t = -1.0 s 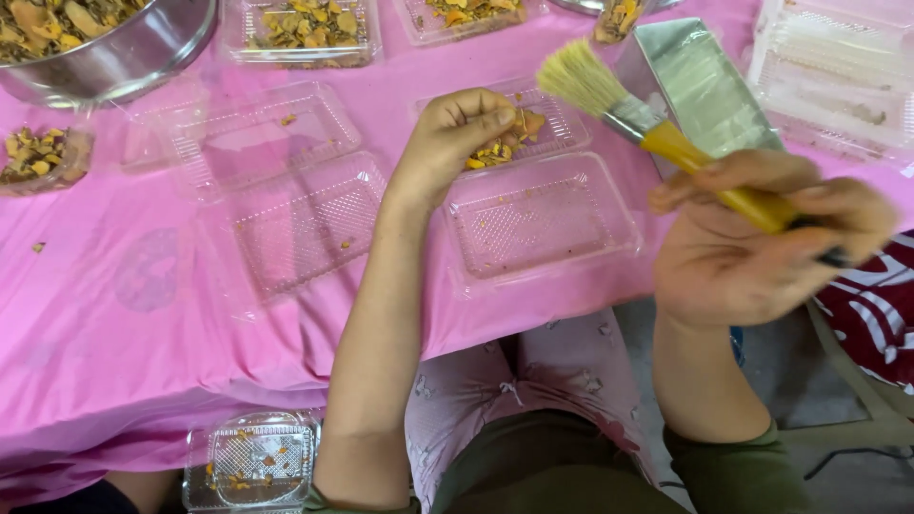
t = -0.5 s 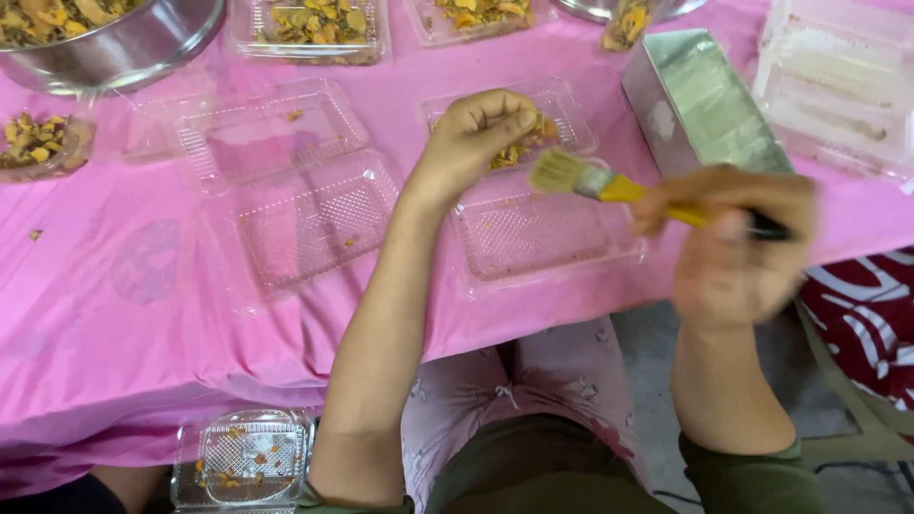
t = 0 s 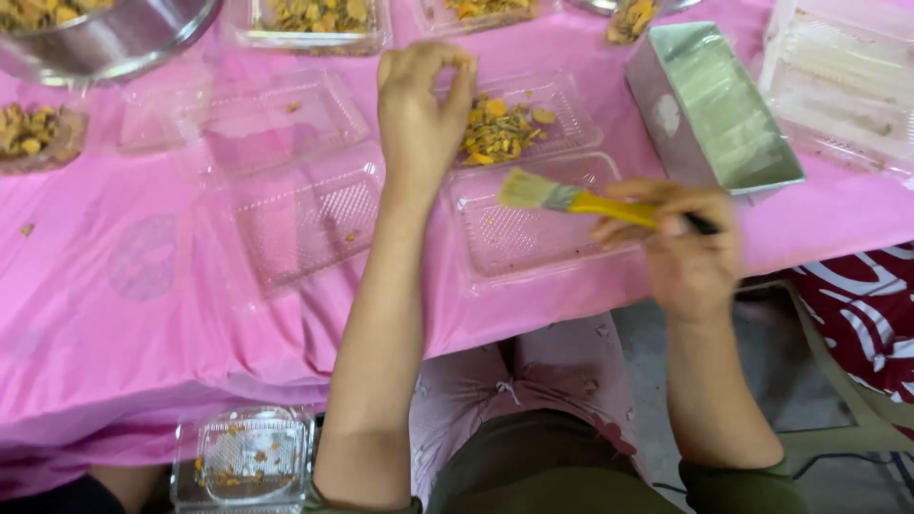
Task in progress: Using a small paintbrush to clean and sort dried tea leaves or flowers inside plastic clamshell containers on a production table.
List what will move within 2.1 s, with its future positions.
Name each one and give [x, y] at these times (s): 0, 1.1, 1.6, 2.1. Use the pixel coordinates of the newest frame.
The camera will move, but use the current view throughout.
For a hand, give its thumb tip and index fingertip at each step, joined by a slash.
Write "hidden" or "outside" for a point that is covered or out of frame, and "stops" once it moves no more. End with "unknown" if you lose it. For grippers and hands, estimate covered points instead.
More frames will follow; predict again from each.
yellow-handled paintbrush: [606, 207] [610, 233] stops
left hand: [474, 62]/[469, 67] [594, 198]/[567, 205] [590, 185]/[561, 193] [585, 122]/[511, 32]
right hand: [662, 224]/[658, 211] [756, 136]/[762, 132] [764, 125]/[761, 131] [578, 175]/[583, 181]

